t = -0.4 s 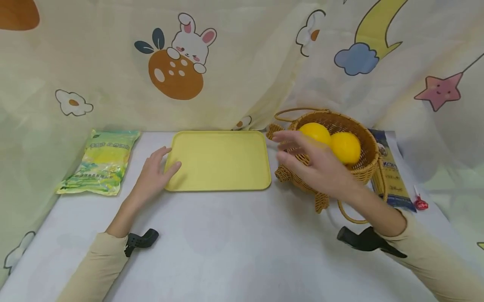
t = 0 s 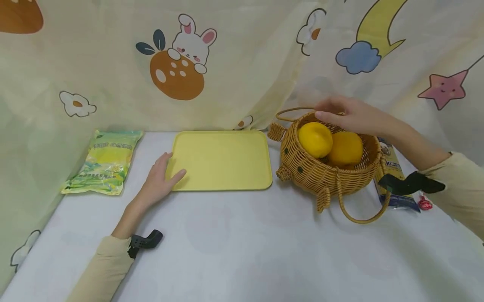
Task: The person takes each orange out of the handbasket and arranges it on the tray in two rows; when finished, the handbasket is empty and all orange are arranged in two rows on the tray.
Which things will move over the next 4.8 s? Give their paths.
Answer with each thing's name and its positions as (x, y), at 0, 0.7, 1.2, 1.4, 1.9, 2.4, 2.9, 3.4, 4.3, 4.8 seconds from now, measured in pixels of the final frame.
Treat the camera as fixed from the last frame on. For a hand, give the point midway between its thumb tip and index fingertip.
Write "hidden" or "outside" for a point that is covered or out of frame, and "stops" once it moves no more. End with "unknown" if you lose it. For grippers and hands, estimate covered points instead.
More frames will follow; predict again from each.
orange: (315, 139) (314, 140) (314, 143) (315, 148) (316, 145) (319, 126) (281, 105) (207, 113) (184, 130) (185, 134)
right hand: (318, 112) (311, 134) (306, 142) (305, 145) (308, 144) (310, 119) (277, 97) (202, 107) (180, 122) (183, 126)

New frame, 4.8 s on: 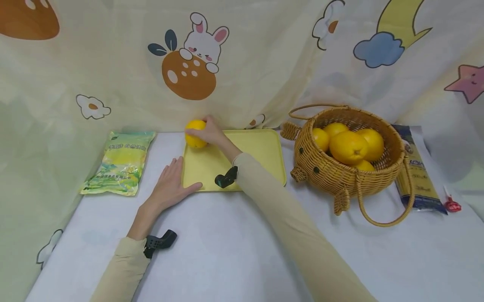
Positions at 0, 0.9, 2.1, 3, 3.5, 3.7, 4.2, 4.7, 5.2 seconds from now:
orange: (349, 147) (349, 147) (349, 147) (349, 147) (349, 148) (350, 149) (345, 125) (282, 83) (222, 105)
right hand: (195, 126) (191, 133) (352, 147) (349, 127) (337, 143) (337, 147) (336, 118) (277, 71) (215, 96)

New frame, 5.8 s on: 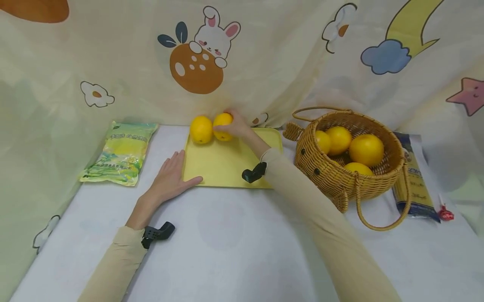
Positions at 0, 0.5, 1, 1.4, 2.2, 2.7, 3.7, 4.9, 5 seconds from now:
orange: (224, 127) (219, 129) (220, 131) (244, 130) stops
orange: (338, 140) (338, 140) (338, 140) (338, 140) (338, 140) (338, 140) (339, 144) (322, 98) (308, 97)
right hand: (220, 119) (217, 122) (211, 128) (248, 181) (328, 135) (329, 126) (315, 139) (319, 93) (306, 91)

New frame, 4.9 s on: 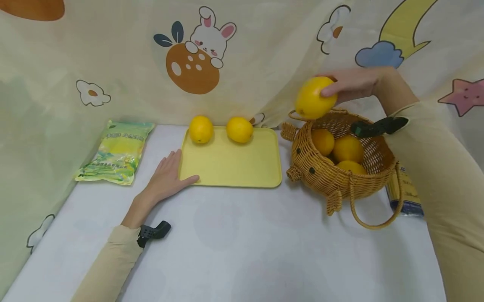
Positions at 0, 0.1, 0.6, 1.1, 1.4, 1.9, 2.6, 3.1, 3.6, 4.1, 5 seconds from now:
orange: (316, 98) (302, 97) (264, 105) (262, 126) (262, 127) (252, 134) (244, 129) stops
right hand: (314, 93) (301, 92) (259, 100) (256, 121) (257, 124) (246, 130) (238, 119) (238, 116) (236, 155) (293, 131) (322, 131)

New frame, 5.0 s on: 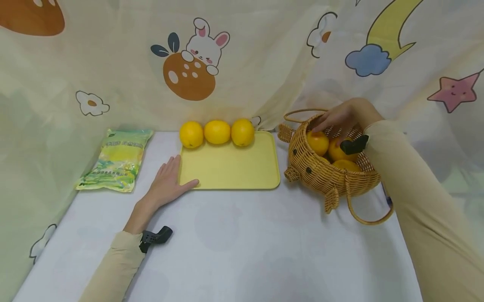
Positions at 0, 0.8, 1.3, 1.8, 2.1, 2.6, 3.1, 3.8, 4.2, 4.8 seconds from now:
orange: (318, 143) (316, 144) (326, 138) (327, 93) (285, 102) (264, 119) (264, 128) (265, 132) (264, 136) (265, 137)
right hand: (316, 130) (310, 139) (325, 135) (323, 88) (283, 99) (263, 117) (260, 126) (261, 129) (261, 132) (323, 124)

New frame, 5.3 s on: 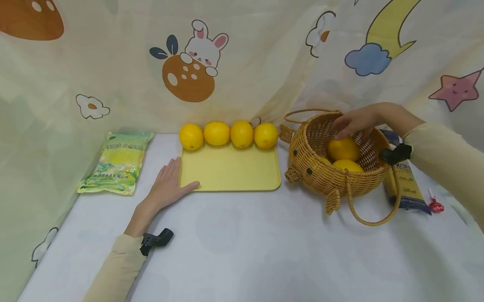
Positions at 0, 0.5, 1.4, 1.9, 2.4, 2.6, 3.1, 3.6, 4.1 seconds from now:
orange: (343, 149) (342, 150) (340, 152) (338, 152) (336, 152) (335, 147) (300, 129) (244, 101) (199, 137)
right hand: (335, 135) (332, 145) (329, 145) (333, 146) (331, 151) (331, 141) unknown

